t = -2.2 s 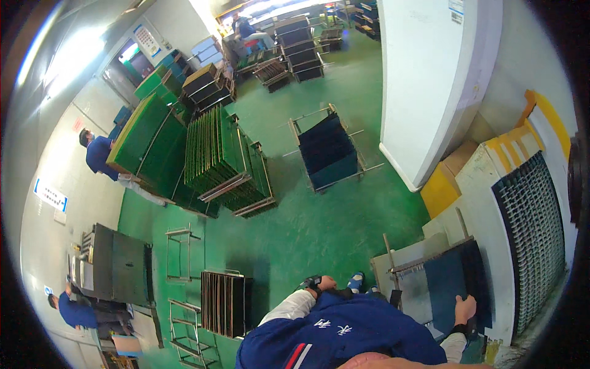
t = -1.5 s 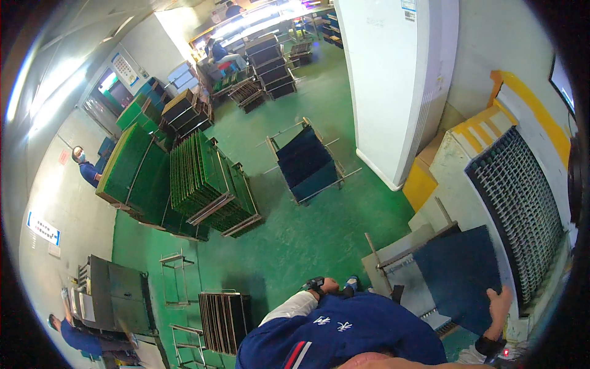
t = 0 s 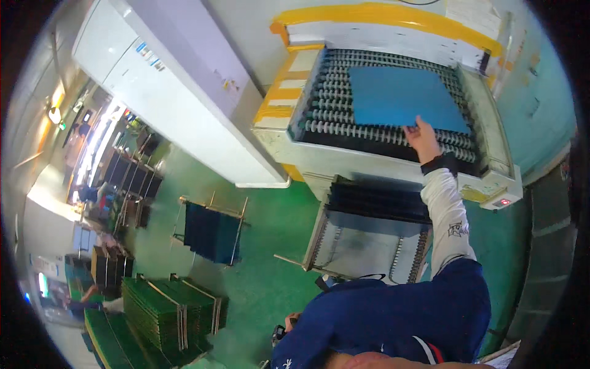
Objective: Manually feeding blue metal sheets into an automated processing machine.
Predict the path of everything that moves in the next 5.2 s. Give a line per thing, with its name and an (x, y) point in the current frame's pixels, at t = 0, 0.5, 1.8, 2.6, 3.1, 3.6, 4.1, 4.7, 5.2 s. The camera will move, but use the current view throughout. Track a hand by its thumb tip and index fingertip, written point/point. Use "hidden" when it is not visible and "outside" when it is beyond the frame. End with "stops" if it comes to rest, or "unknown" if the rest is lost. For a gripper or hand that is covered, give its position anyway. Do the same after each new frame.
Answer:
blue metal sheet: (406, 96) (382, 84) (381, 77) stops
blue metal sheet: (376, 224) (376, 224) (376, 224) (376, 224) (363, 221) (367, 220) (369, 214) (367, 212) (383, 196)
left hand: (303, 316)/(303, 313) (307, 319)/(305, 317) (299, 313)/(300, 314) (291, 318)/(295, 315) (275, 316)/(277, 316) (294, 316)/(296, 317) (302, 319)/(300, 318) (310, 323)/(309, 324) (300, 315)/(298, 315)
right hand: (412, 122)/(413, 121) (394, 109)/(397, 102) (392, 156)/(393, 145) (369, 247)/(369, 231) (368, 234)/(366, 219) (369, 224)/(370, 215) (367, 216)/(371, 208) (368, 212)/(371, 199) (418, 192)/(420, 182)

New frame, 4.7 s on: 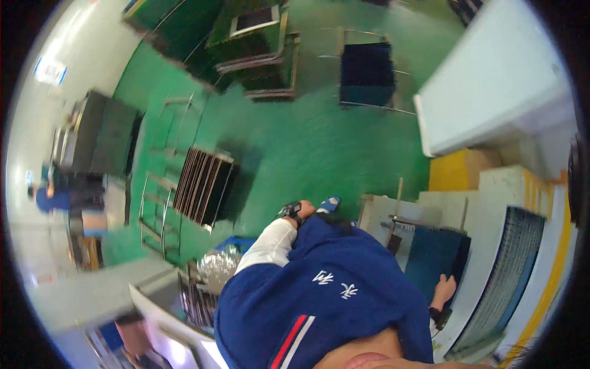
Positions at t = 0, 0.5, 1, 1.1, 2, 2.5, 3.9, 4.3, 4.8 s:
blue metal sheet: (431, 266) (471, 298) (492, 305) (495, 304) (506, 289) (505, 284) (509, 288) stops
left hand: (313, 214)/(310, 211) (320, 200)/(318, 197) (333, 199)/(331, 200) (330, 198)/(328, 198) (323, 210)/(322, 208) (326, 211)/(323, 211) (326, 199)/(327, 199) (323, 205)/(324, 203) (323, 209)/(320, 207)
right hand: (445, 278)/(453, 278) (469, 329)/(471, 329) (464, 343)/(467, 337) (467, 336)/(468, 331) (488, 289)/(496, 290) (489, 286)/(496, 288) (431, 283)/(446, 283) (439, 282)/(449, 282) (440, 276)/(447, 276)

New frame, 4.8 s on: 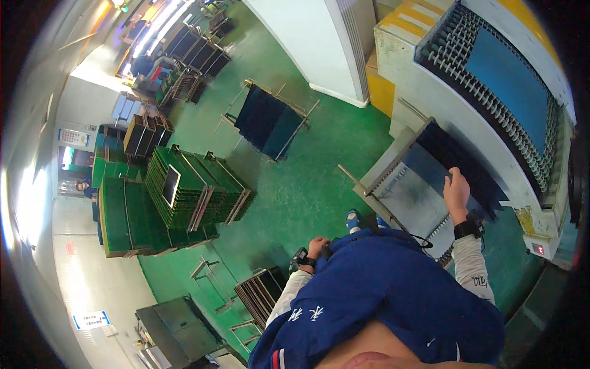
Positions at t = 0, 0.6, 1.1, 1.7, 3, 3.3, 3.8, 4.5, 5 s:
blue metal sheet: (440, 177) (460, 173) (498, 144) (484, 141) (500, 136) (505, 139) (510, 135) (499, 127) (498, 123)
left hand: (329, 242)/(328, 242) (321, 242)/(324, 239) (331, 235)/(331, 233) (335, 231)/(334, 232) (330, 227)/(329, 225) (327, 227)/(327, 226) (327, 232)/(326, 230) (337, 230)/(335, 231) (337, 233)/(335, 233)
right hand: (449, 178)/(454, 171) (478, 170)/(484, 174) (518, 213)/(530, 203) (490, 191)/(481, 191) (496, 184)/(491, 181) (500, 183)/(496, 180) (505, 181)/(501, 178) (506, 173)/(500, 169) (508, 166)/(502, 164)

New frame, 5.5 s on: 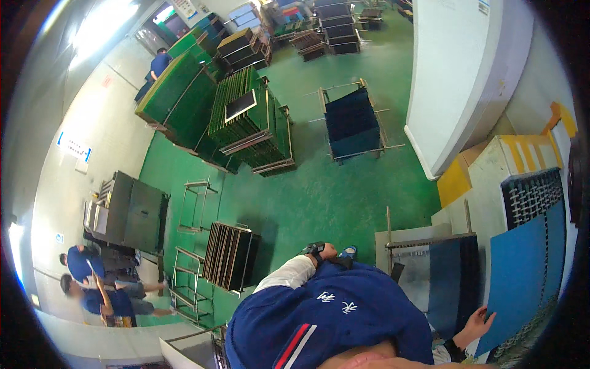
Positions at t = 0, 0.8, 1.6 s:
blue metal sheet: (516, 279) (520, 283) (520, 267)
left hand: (336, 258)/(336, 257) (328, 256)/(326, 255) (304, 217)/(304, 219)
right hand: (494, 316)/(491, 311) (499, 312)/(495, 307) (479, 247)/(474, 241)

